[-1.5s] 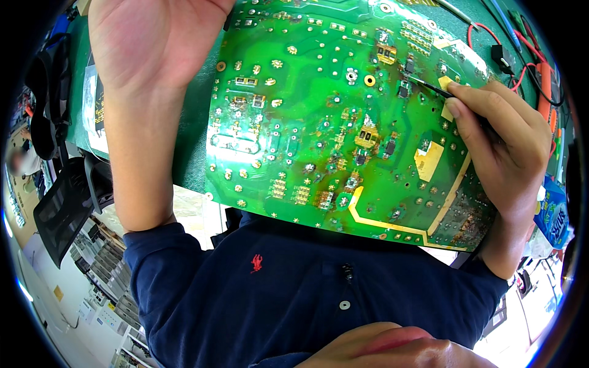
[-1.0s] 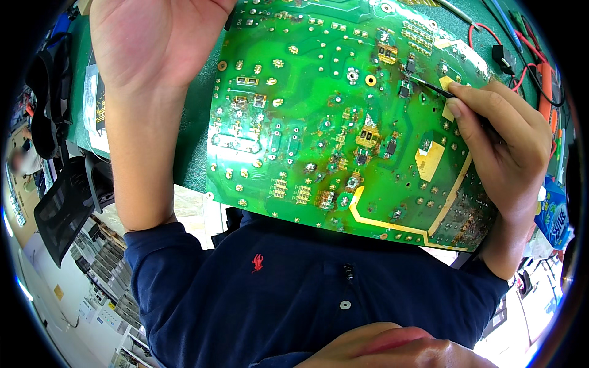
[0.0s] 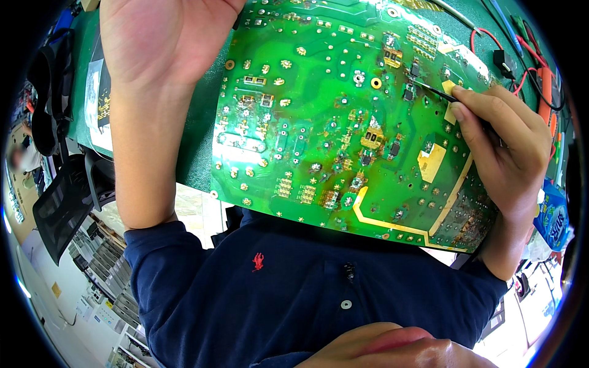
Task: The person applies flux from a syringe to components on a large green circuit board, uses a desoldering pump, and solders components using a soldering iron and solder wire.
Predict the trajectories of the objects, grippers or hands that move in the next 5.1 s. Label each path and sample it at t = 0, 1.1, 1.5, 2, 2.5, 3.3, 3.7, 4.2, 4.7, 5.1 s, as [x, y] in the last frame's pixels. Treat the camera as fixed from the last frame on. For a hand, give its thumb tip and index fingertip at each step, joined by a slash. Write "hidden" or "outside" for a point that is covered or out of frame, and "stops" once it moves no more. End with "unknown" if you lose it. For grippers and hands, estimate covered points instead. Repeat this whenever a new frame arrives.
black tweezers: [440, 93] hidden hidden [538, 115] [516, 213] [527, 222] hidden [484, 11] [472, 9] [476, 12]

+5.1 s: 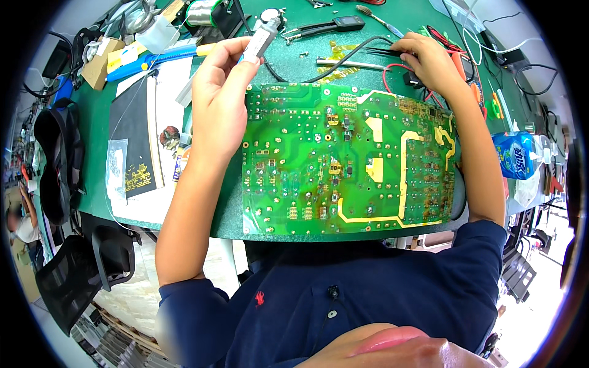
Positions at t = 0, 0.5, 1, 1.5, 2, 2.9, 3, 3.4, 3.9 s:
syringe with blue label: [257, 46] [257, 43] [263, 58] [250, 58] [244, 44] [224, 146] stops
soldering iron: outside outside outside outside outside [447, 56] [445, 61] [416, 63] [407, 60]
solder wire: [134, 96] [134, 96] [134, 96] [134, 96] hidden hidden hidden hidden [292, 104]
left hand: [251, 57]/[257, 39] [253, 56]/[258, 40] [263, 65]/[263, 49] [249, 68]/[242, 60] [231, 60]/[222, 51] [237, 76]/[225, 53] [235, 72]/[229, 51] [221, 64]/[232, 52] [276, 99]/[280, 86]
right hand: [404, 54]/[396, 48] [404, 54]/[396, 48] outside outside [513, 31]/[482, 9] unknown

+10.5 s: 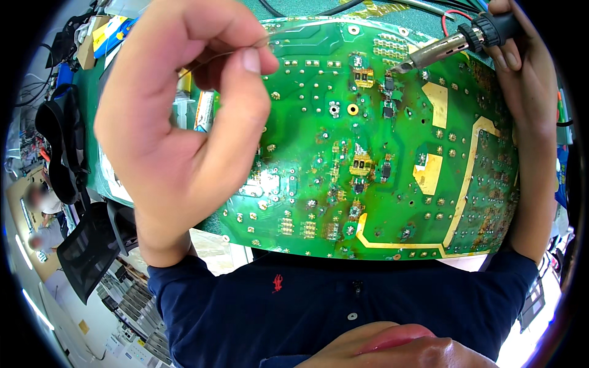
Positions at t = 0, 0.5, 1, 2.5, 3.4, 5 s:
solder wire: [274, 36] [319, 38] [346, 70] [350, 87] [343, 79] [342, 80]
left hand: [228, 49]/[240, 25] [276, 58]/[270, 52] [302, 80]/[293, 82] [330, 87]/[332, 85] [303, 80]/[305, 74] [301, 84]/[300, 76]

